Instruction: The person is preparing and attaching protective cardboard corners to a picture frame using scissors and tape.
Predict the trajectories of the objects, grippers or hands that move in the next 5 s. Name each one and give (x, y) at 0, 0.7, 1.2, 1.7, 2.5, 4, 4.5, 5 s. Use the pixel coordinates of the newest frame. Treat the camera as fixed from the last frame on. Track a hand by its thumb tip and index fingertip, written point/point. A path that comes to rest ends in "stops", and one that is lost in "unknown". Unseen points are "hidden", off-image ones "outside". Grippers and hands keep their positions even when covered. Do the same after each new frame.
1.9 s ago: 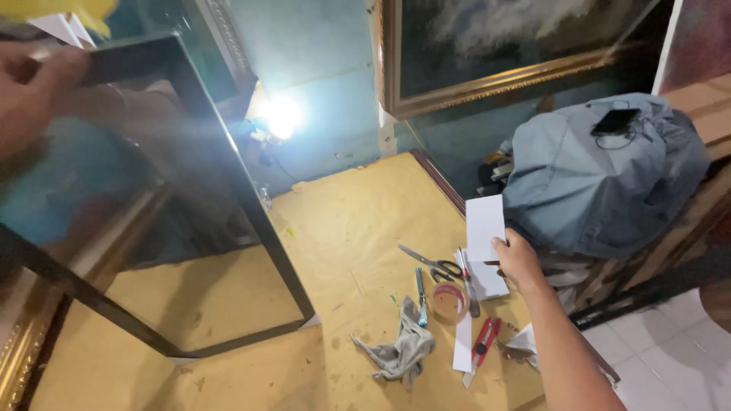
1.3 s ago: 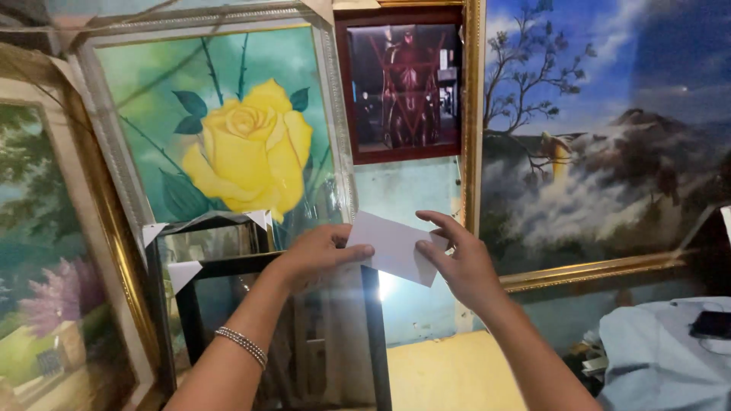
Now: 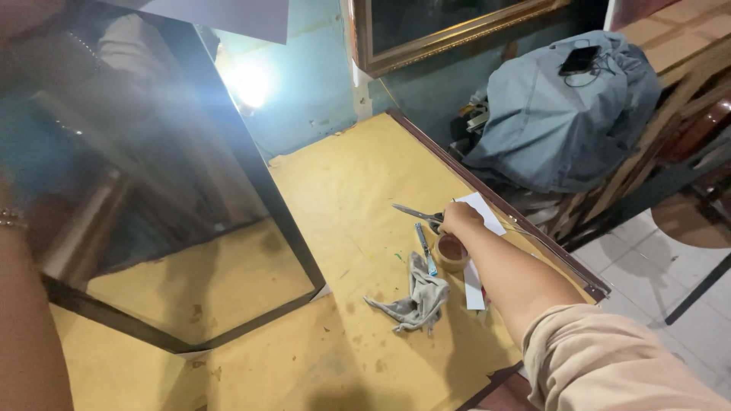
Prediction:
black-framed mirror: (157, 200) (141, 199) (87, 162) (79, 161) (83, 178) (174, 186) hidden hidden
black-handled scissors: (427, 217) (418, 185) (341, 106) (261, 21) (257, 28) (410, 223) (404, 264) (411, 264)
right hand: (443, 227)/(449, 220) (422, 198)/(425, 203) (322, 119)/(329, 127) (239, 52)/(253, 71) (243, 55)/(253, 84) (401, 243)/(420, 246) (412, 280)/(410, 271) (406, 226)/(399, 219)

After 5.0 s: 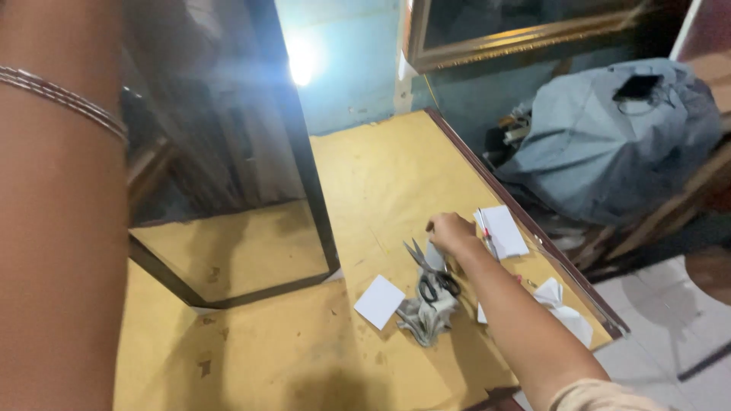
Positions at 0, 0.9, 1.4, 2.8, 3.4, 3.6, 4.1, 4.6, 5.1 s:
black-framed mirror: hidden (156, 174) (167, 183) (173, 193) (204, 183) (211, 160) (206, 154) (205, 178) (216, 217)
white card corner piece: hidden outside outside outside outside outside outside outside (295, 2)
metal stapler with blue tip: (448, 250) (448, 250) (448, 250) (448, 250) (448, 250) (448, 250) (441, 239) (447, 183) (449, 118)
right hand: (434, 235)/(427, 226) outside outside (273, 4)/outside (399, 159)/(405, 152) (444, 216)/(445, 214) (437, 238)/(446, 237) (442, 155)/(440, 154) (394, 36)/(400, 68)

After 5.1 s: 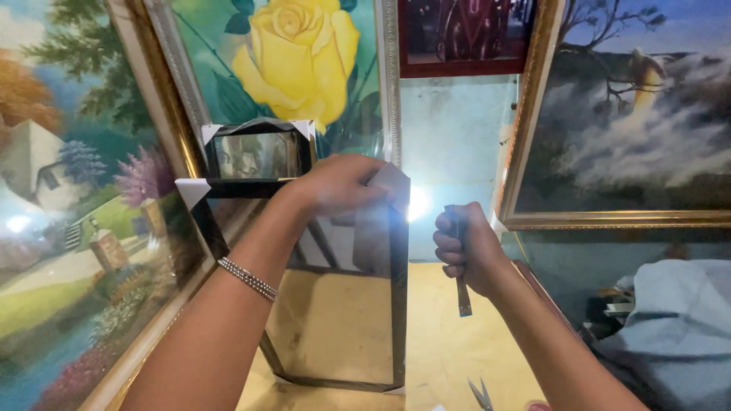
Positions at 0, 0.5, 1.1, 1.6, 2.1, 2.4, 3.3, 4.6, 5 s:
black-framed mirror: (320, 285) (317, 361) outside outside outside outside (319, 338) (312, 295) (314, 299)
white card corner piece: (394, 188) (393, 284) outside outside outside outside (386, 234) (382, 194) (386, 196)
metal stapler with blue tip: (459, 258) (455, 308) outside outside outside outside (435, 225) (400, 186) (400, 185)
left hand: (395, 193)/(401, 184) (387, 293)/(389, 269) outside outside outside outside (380, 236)/(374, 221) (382, 182)/(380, 171) (382, 183)/(380, 174)
right hand: (448, 209)/(451, 227) (420, 281)/(407, 250) outside outside outside outside (402, 216)/(392, 219) (391, 184)/(386, 170) (383, 185)/(388, 184)

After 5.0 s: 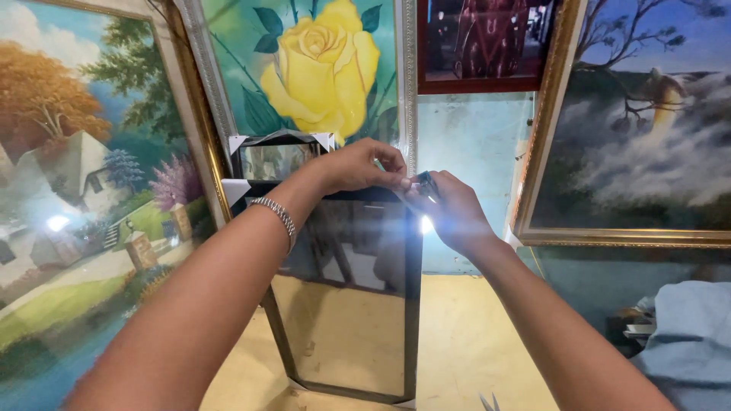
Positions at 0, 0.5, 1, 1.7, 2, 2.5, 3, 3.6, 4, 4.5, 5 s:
black-framed mirror: (343, 291) (356, 295) (352, 324) outside outside outside outside outside (343, 343) (361, 309) (352, 294)
white card corner piece: (411, 199) (432, 205) (440, 253) outside outside outside outside outside (429, 294) (458, 214) (447, 189)
metal stapler with blue tip: (427, 187) (455, 206) (485, 284) outside outside outside outside outside (461, 300) (470, 238) (472, 303)
left hand: (408, 187)/(406, 178) (404, 195)/(408, 185) (405, 236)/(409, 223) outside outside outside outside outside (326, 348)/(300, 318) (329, 252)/(250, 244) (308, 294)/(285, 293)
right hand: (409, 188)/(413, 188) (418, 195)/(418, 201) (463, 219)/(468, 243) outside outside outside outside outside (421, 283)/(430, 279) (446, 225)/(445, 244) (442, 263)/(444, 260)

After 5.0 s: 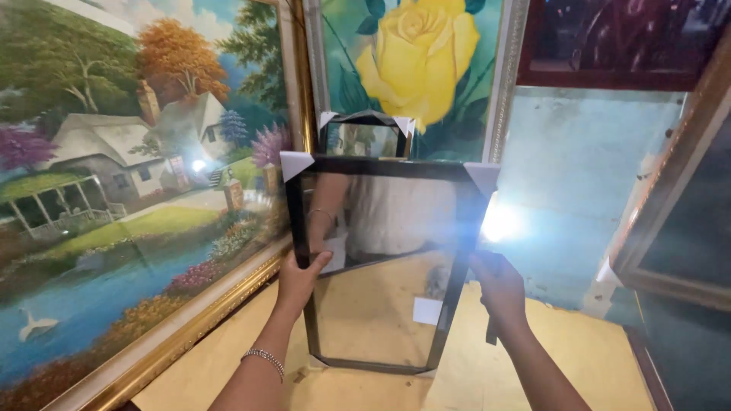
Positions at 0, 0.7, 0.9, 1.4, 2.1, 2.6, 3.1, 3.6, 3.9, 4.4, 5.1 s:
black-framed mirror: (383, 268) (467, 258) (457, 270) (362, 312) (359, 364) (359, 365) stops
white card corner piece: (483, 177) (487, 274) (488, 300) (491, 361) outside outside stops
metal stapler with blue tip: (491, 308) outside outside outside stops
left hand: (334, 253)/(318, 247) (443, 242)/(434, 233) (444, 249)/(443, 240) (380, 319)/(395, 322) outside/(367, 400) outside/(363, 409) (339, 388)/(341, 362) (402, 344)/(405, 322) (369, 320)/(368, 300) (342, 339)/(336, 318) (344, 381)/(345, 353)
right hand: (470, 258)/(479, 258) outside (514, 407)/(521, 403) outside (456, 410)/outside outside (378, 409)/(406, 395) (403, 338)/(420, 328) (416, 341)/(438, 333) (386, 350)/(410, 340) outside

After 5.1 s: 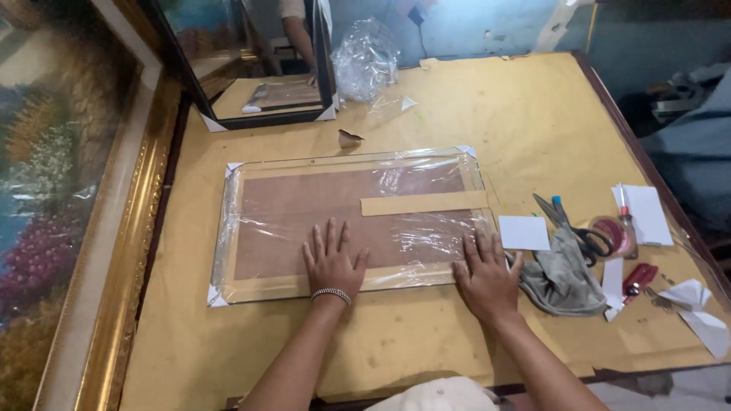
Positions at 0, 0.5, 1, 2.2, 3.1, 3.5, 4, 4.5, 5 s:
small metal hanger: hidden hidden hidden (645, 290) (649, 301) (648, 299) (636, 297) (631, 292) (616, 298)
small screw: hidden hidden hidden hidden hidden (656, 317) (665, 286) (645, 291) (635, 283)
left hand: (366, 252)/(346, 224) (368, 251)/(349, 224) (370, 244)/(351, 223) (646, 277)/(642, 297) (641, 301)/(648, 302) (640, 299)/(646, 298) (634, 287)/(633, 286) (629, 294)/(631, 291) (613, 289)/(612, 288)
right hand: (453, 265)/(463, 235) (463, 260)/(466, 234) (478, 263)/(480, 239) (684, 302)/(682, 304) (700, 317)/(689, 309) (662, 318)/(656, 318) (674, 290)/(663, 288) (652, 294)/(640, 294) (646, 280)/(633, 278)

